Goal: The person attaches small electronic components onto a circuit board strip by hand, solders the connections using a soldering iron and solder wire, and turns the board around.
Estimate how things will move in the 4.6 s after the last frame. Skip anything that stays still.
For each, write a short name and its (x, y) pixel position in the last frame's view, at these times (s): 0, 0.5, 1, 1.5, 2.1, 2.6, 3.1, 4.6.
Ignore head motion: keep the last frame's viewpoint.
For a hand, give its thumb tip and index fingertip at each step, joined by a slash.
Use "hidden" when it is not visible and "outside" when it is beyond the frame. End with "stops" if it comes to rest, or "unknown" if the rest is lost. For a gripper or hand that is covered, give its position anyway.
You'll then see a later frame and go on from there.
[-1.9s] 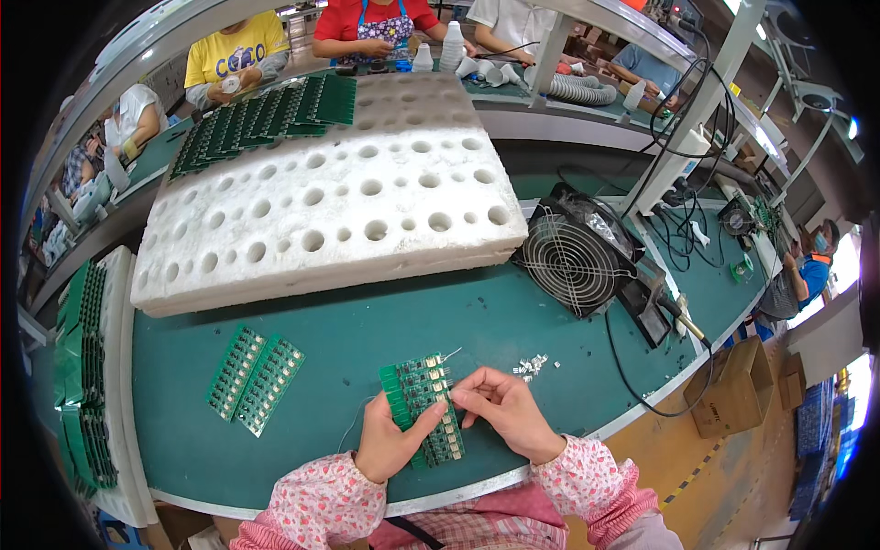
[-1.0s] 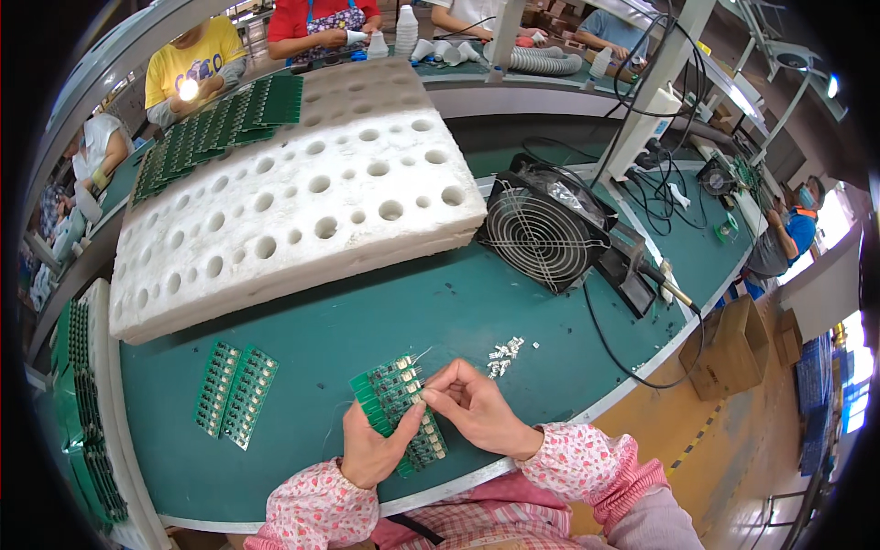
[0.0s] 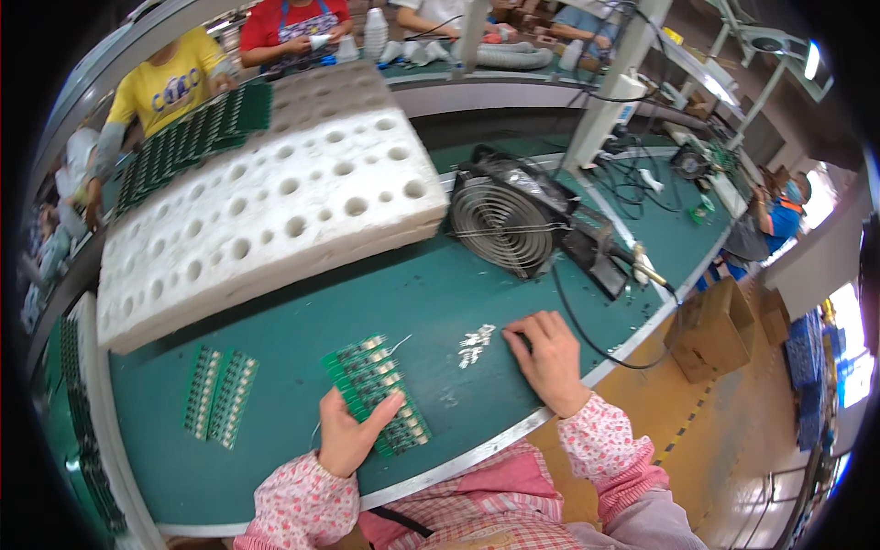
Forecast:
left hand: (394, 399)/(383, 381) (391, 393)/(384, 379) (392, 395)/(385, 378) (396, 399)/(389, 381) (398, 399)/(384, 378) (394, 398)/(383, 379) (394, 393)/(384, 376) (415, 411)/(401, 385)
right hand: (508, 339)/(515, 333) (409, 386)/(406, 384) (405, 382)/(406, 381) (402, 388)/(406, 382) (403, 381)/(405, 371) (475, 348)/(477, 342) (439, 373)/(439, 364) (420, 390)/(421, 383)

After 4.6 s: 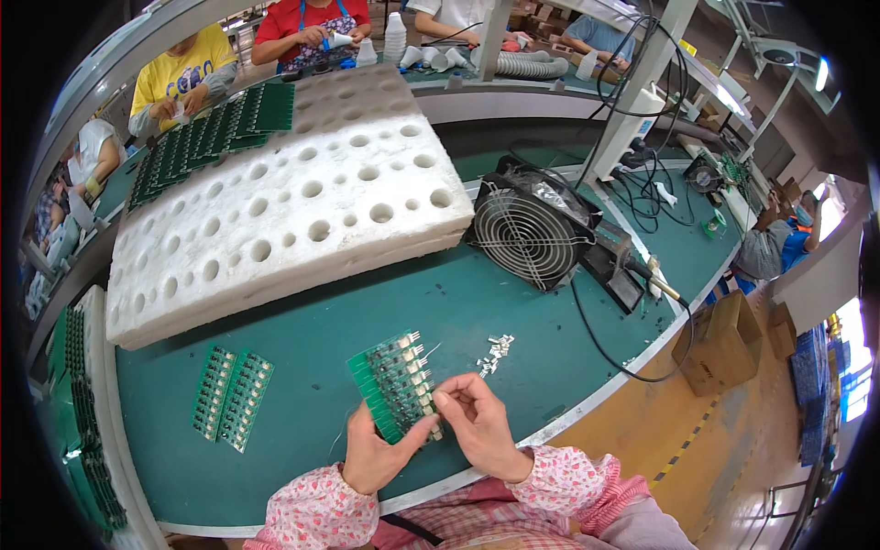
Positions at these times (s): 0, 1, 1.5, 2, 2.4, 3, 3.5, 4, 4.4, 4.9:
green circuit board strip: (396, 388) (378, 379) (385, 381) (384, 380) (379, 379) (371, 375) (371, 380) (362, 374) stops
thin solder wire: (430, 351) (408, 344) (413, 347) (415, 345) (409, 343) (402, 339) (403, 344) (388, 335) stops
left hand: (434, 419)/(420, 393) (412, 405)/(398, 383) (418, 406)/(402, 384) (419, 403)/(403, 381) (412, 403)/(398, 382) (404, 398)/(395, 380) (405, 406)/(395, 387) (396, 400)/(382, 380) (391, 396)/(380, 376) (399, 395)/(386, 373)
right hand: (439, 398)/(439, 391) (472, 364)/(473, 350) (453, 382)/(461, 375) (459, 385)/(449, 369) (441, 377)/(442, 370) (425, 383)/(422, 385) (417, 394)/(420, 392) (481, 350)/(484, 340) (494, 335)/(499, 328) (452, 376)/(457, 368)

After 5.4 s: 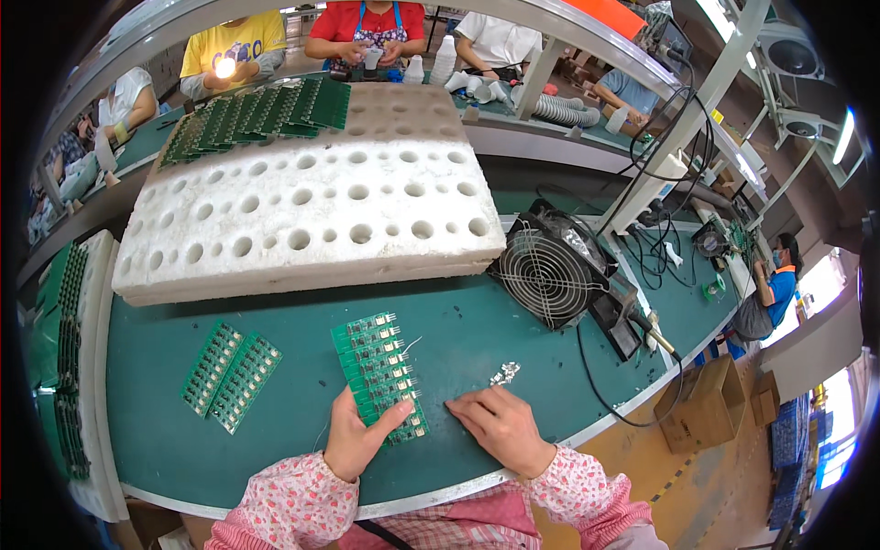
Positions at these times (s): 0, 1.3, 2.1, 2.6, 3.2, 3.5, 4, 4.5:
thin solder wire: (411, 344) (415, 345) (423, 348) (421, 360) (419, 356) (422, 357) (424, 353) (416, 350)
right hand: (460, 415)/(461, 407) (431, 405)/(431, 405) (429, 405)/(435, 400) (432, 405)/(436, 397) (494, 398)/(497, 390) (487, 395)/(493, 388) (468, 407)/(471, 400) (436, 405)/(432, 407)

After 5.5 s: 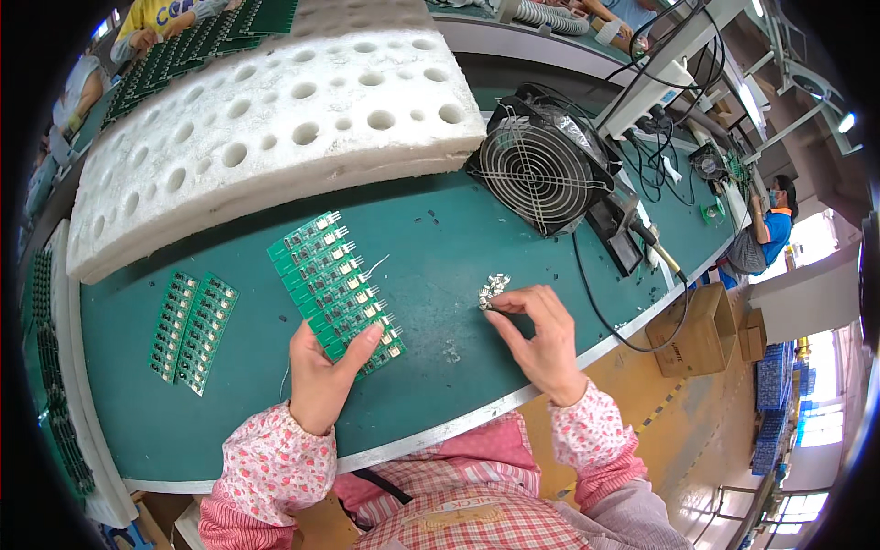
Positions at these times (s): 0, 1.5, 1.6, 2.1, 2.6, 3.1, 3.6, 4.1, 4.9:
green circuit board strip: (334, 293) (335, 294) (332, 295) (339, 299) (339, 301) (353, 302) (411, 371) stops
thin solder wire: (377, 264) (376, 266) (374, 268) (382, 271) (386, 277) (402, 272) (350, 340) (351, 372) (340, 379)
left hand: (375, 331)/(364, 310) (375, 334)/(365, 314) (374, 335)/(365, 315) (379, 338)/(371, 319) (383, 342)/(372, 323) (395, 352)/(379, 320) (357, 386)/(349, 366) (356, 398)/(355, 381) (358, 401)/(351, 388)
right hand: (493, 317)/(499, 302) (418, 344)/(415, 344) (413, 345)/(408, 346) (414, 348)/(413, 346) (412, 354)/(418, 351) (404, 369)/(399, 358) (478, 378)/(479, 367) (483, 385)/(482, 369) (489, 383)/(490, 365)

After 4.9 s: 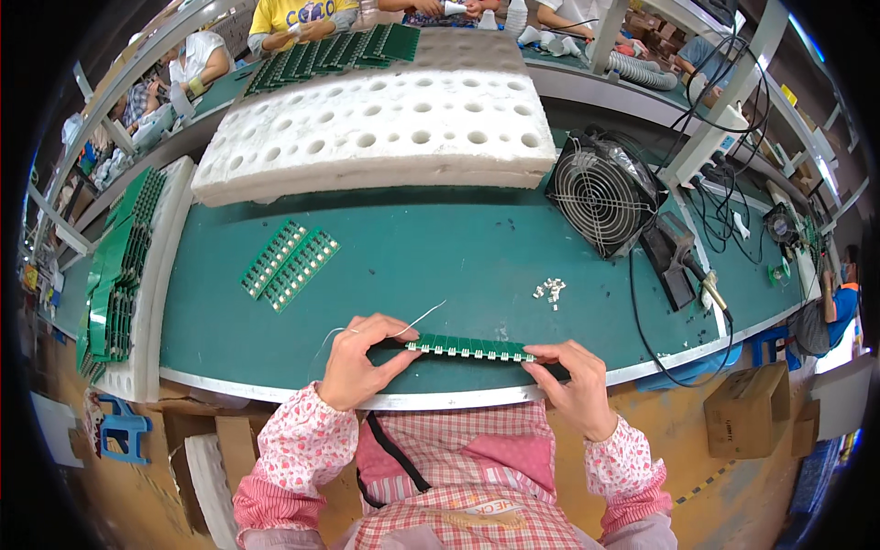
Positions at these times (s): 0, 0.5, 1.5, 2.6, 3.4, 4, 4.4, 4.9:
green circuit board strip: (469, 348) (474, 348) (474, 368) stops
soldering iron: (700, 275) (700, 275) (700, 275) (700, 275) (708, 319) (597, 423) stops
thin solder wire: (404, 329) (407, 349) (414, 388) (442, 358) (483, 394) (461, 414) (456, 412) (456, 406)
right hand: (529, 369)/(534, 351) (534, 364)/(536, 346) (538, 395)/(537, 376) (601, 353)/(620, 322) (725, 321)/(709, 311) (586, 426)/(599, 417) stops

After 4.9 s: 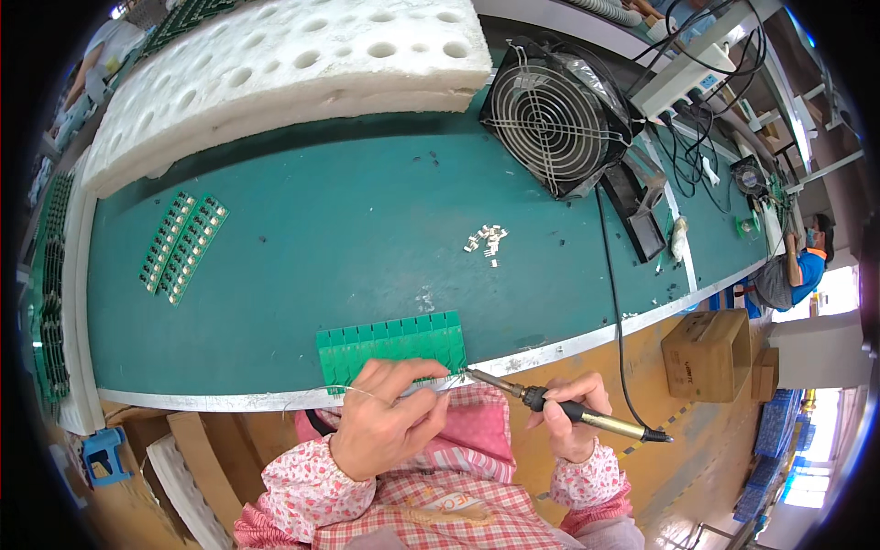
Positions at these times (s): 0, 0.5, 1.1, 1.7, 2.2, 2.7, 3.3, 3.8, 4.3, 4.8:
soldering iron: (557, 404) (555, 404) (558, 410) (541, 412) (538, 418) (535, 418) (527, 424) (526, 422) (534, 423) (515, 422)
thin solder wire: (378, 397) (380, 396) (372, 395) (374, 392) (373, 391) (355, 395) stops
left hand: (437, 400)/(416, 415) (440, 400)/(419, 415) (431, 403)/(410, 415) (434, 401)/(415, 411) (436, 402)/(417, 410) (414, 405)/(396, 414) stops
right hand: (541, 403)/(554, 393) (547, 402)/(557, 391) (555, 411)/(564, 397) (536, 410)/(542, 400) (534, 415)/(542, 404) (528, 415)/(537, 405) (515, 418)/(524, 408) (518, 418)/(529, 406) (523, 421)/(533, 408) (506, 421)/(516, 409)

